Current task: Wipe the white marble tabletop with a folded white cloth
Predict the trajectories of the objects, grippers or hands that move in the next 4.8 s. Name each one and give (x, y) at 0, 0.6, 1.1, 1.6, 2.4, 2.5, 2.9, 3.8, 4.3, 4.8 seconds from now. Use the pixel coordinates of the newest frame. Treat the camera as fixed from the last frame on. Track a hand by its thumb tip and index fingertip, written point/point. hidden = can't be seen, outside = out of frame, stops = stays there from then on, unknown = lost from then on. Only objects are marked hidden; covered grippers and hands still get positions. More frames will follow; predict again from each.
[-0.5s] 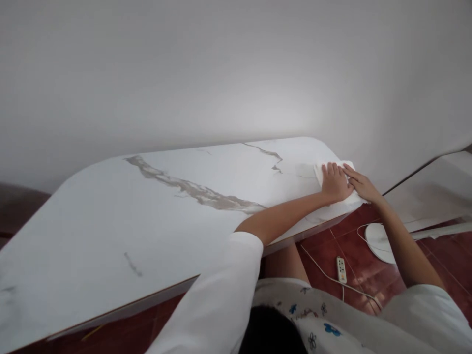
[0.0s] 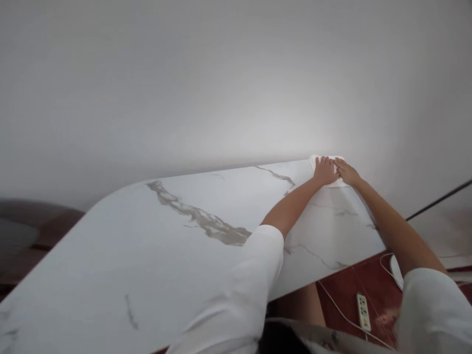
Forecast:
folded white cloth: (330, 171) (239, 175) (132, 199) (38, 315) (150, 213) (151, 199) (184, 182) (174, 293) (206, 216) (204, 181)
left hand: (338, 171)/(332, 161) (235, 170)/(238, 164) (122, 199)/(136, 182) (19, 323)/(63, 267) (142, 211)/(155, 191) (146, 196)/(158, 181) (178, 178)/(187, 168) (173, 285)/(181, 247) (204, 210)/(206, 193) (202, 177)/(206, 166)
right hand: (335, 167)/(329, 161) (239, 172)/(239, 164) (121, 201)/(133, 183) (23, 325)/(52, 278) (147, 214)/(153, 194) (149, 199)/(156, 182) (181, 182)/(185, 170) (175, 296)/(174, 260) (209, 214)/(206, 196) (208, 180)/(204, 168)

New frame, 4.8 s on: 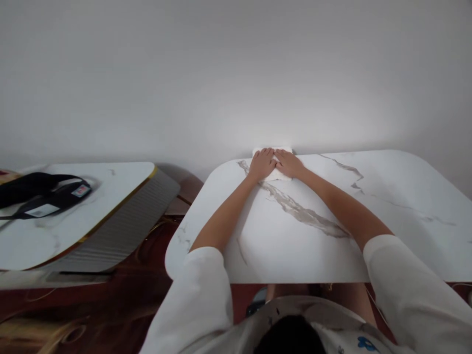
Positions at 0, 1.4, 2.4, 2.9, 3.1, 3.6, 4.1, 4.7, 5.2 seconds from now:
folded white cloth: (274, 163) (319, 206) (317, 170) (322, 231) (345, 237) (334, 184) (332, 157) (346, 208) (390, 240)
left hand: (273, 160)/(275, 150) (320, 202)/(316, 184) (317, 167)/(316, 155) (326, 227)/(320, 203) (351, 232)/(344, 206) (336, 179)/(332, 167) (336, 156)/(335, 148) (350, 207)/(347, 187) (400, 239)/(390, 210)
right hand: (277, 162)/(274, 152) (323, 205)/(315, 186) (320, 170)/(316, 157) (331, 231)/(320, 208) (354, 238)/(341, 212) (336, 183)/(328, 169) (337, 158)/(332, 148) (351, 211)/(342, 191) (400, 241)/(386, 212)

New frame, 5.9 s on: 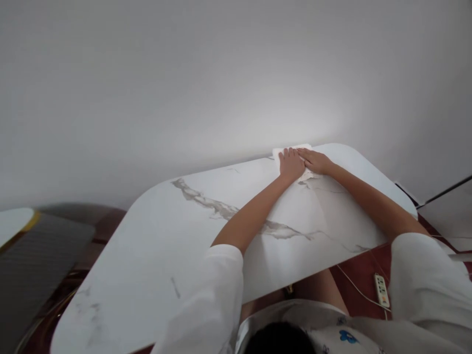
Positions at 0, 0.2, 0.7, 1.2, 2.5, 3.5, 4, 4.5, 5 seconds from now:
folded white cloth: (296, 162) (306, 158) (326, 185) (369, 207) (382, 175) (192, 282) (133, 238) (183, 183) (168, 226)
left hand: (300, 159)/(295, 149) (309, 155)/(305, 145) (332, 181)/(324, 167) (377, 204)/(368, 185) (391, 174)/(385, 163) (193, 276)/(196, 244) (134, 232)/(137, 214) (178, 180)/(181, 170) (165, 224)/(169, 203)
right hand: (300, 161)/(294, 151) (310, 156)/(304, 147) (331, 184)/(322, 169) (379, 208)/(364, 188) (395, 181)/(378, 168) (197, 283)/(190, 251) (134, 237)/(132, 219) (181, 181)/(180, 170) (165, 228)/(167, 207)

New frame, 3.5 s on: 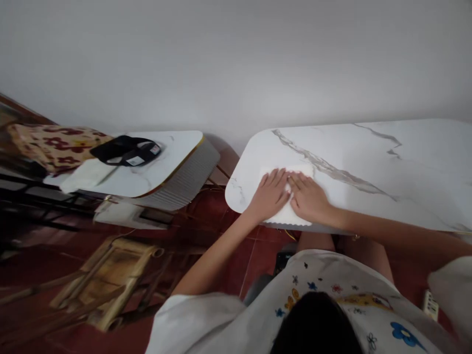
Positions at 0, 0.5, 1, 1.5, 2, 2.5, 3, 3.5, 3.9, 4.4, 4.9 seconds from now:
folded white cloth: (287, 195) (250, 160) (276, 133) (269, 158) (277, 186) (282, 150) (298, 134) (301, 158) (294, 191) (324, 160) (318, 131)
left hand: (290, 191)/(290, 173) (252, 155)/(251, 146) (275, 129)/(276, 123) (269, 156)/(271, 143) (277, 182)/(275, 166) (283, 147)/(282, 136) (298, 132)/(300, 122) (302, 156)/(305, 142) (299, 188)/(296, 170) (328, 157)/(325, 145) (322, 128)/(320, 120)
right hand: (291, 196)/(287, 176) (252, 158)/(250, 147) (277, 130)/(276, 123) (270, 158)/(270, 145) (281, 186)/(275, 170) (286, 148)/(281, 138) (301, 133)/(300, 123) (302, 159)/(305, 145) (301, 193)/(294, 176) (329, 161)/(322, 148) (325, 130)/(320, 121)

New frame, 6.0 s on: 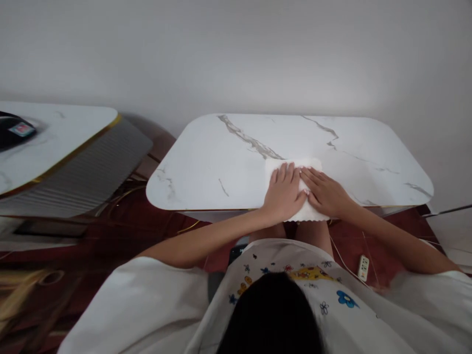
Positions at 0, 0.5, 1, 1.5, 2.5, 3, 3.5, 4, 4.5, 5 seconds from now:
folded white cloth: (296, 190) (309, 156) (305, 122) (318, 144) (343, 157) (327, 126) (348, 143) (359, 183) (361, 157) (349, 128)
left hand: (303, 190)/(299, 169) (313, 151)/(312, 139) (309, 121)/(310, 113) (322, 142)/(323, 130) (350, 153)/(348, 142) (333, 124)/(332, 116) (356, 142)/(355, 131) (366, 181)/(364, 165) (372, 155)/(368, 143) (361, 127)/(357, 120)
right hand: (306, 192)/(295, 171) (316, 155)/(309, 141) (311, 123)/(309, 114) (323, 145)/(321, 133) (352, 159)/(345, 144) (335, 128)/(331, 118) (355, 146)/(351, 132) (371, 187)/(361, 167) (372, 158)/(365, 144) (360, 130)/(354, 120)

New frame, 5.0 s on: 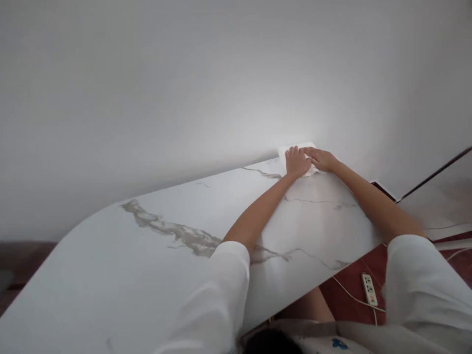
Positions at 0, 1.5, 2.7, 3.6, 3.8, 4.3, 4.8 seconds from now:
folded white cloth: (299, 160) (180, 314) (151, 205) (153, 308) (170, 259) (160, 199) (196, 206)
left hand: (309, 158)/(303, 150) (173, 320)/(179, 275) (143, 204)/(152, 189) (144, 306)/(150, 269) (162, 257)/(167, 232) (160, 197)/(166, 185) (192, 205)/(196, 189)
right hand: (310, 159)/(301, 151) (183, 323)/(178, 279) (149, 208)/(150, 191) (155, 311)/(149, 276) (170, 262)/(165, 237) (167, 199)/(163, 186) (198, 209)/(197, 191)

